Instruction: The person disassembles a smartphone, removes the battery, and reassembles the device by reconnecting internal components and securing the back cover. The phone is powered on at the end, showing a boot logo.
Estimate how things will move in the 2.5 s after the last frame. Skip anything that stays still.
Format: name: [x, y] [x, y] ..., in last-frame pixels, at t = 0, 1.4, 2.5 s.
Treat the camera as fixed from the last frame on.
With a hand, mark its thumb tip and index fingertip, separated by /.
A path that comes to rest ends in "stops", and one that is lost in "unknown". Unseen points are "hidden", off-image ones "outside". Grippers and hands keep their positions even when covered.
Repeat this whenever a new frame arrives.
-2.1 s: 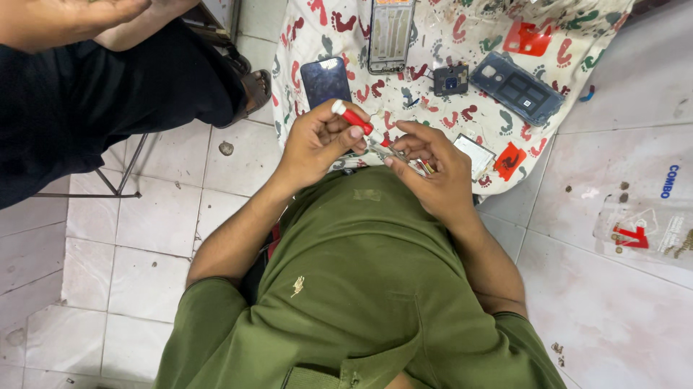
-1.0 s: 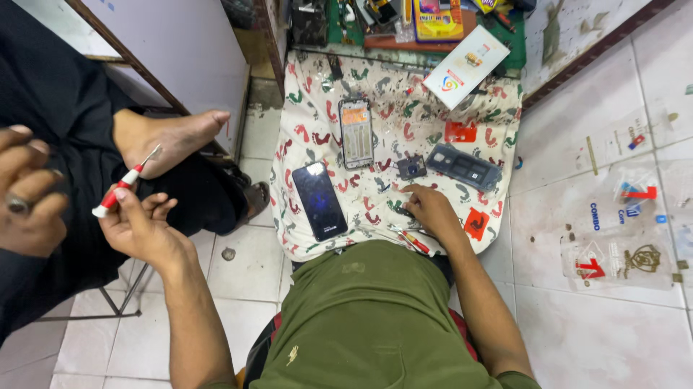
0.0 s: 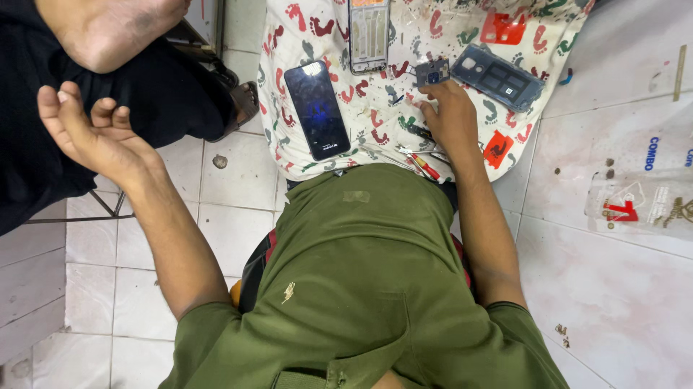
left hand: [61, 97]/[45, 83] [107, 94]/[94, 81] [119, 100]/[116, 98]
right hand: [418, 104]/[420, 88] [407, 98]/[405, 86] [390, 101]/[382, 93]

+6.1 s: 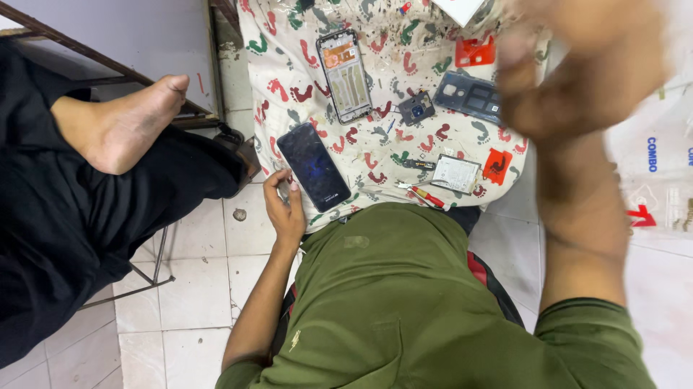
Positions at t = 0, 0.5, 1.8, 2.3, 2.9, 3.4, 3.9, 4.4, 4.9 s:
left hand: [293, 182]/[284, 170] [299, 174]/[291, 159] [294, 165]/[287, 154] [293, 168]/[286, 156] [291, 168]/[285, 155] [289, 167]/[282, 155] [289, 170]/[282, 158] [289, 163]/[282, 152] [289, 161]/[283, 150]
right hand: [444, 37]/[451, 31] [465, 120]/[464, 121] [459, 105]/[456, 100] [457, 111]/[454, 108] [455, 111]/[452, 108] [453, 111]/[451, 108] [449, 111]/[447, 111] [453, 109]/[451, 105] [453, 106]/[452, 102]

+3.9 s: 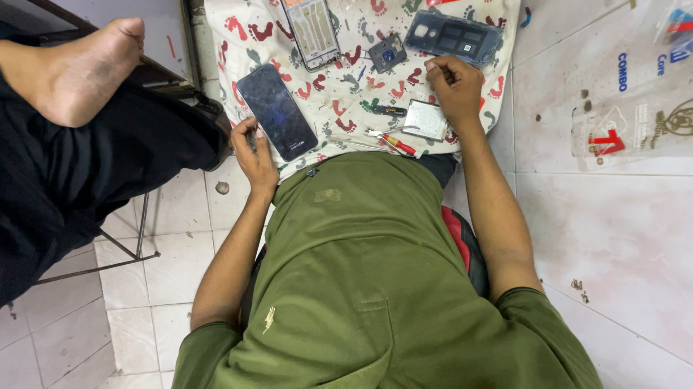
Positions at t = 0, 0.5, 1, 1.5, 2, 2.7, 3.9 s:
left hand: [259, 129]/[253, 117] [258, 121]/[251, 109] [259, 118]/[252, 107] [260, 116]/[253, 106] [258, 117]/[251, 105] [258, 118]/[251, 107] [246, 120]/[251, 107]
right hand: [426, 58]/[424, 59] [430, 55]/[428, 51] [429, 51]/[428, 47] [431, 54]/[428, 51] [430, 49]/[429, 45] [427, 49]/[426, 45] [662, 25]/[552, 65]

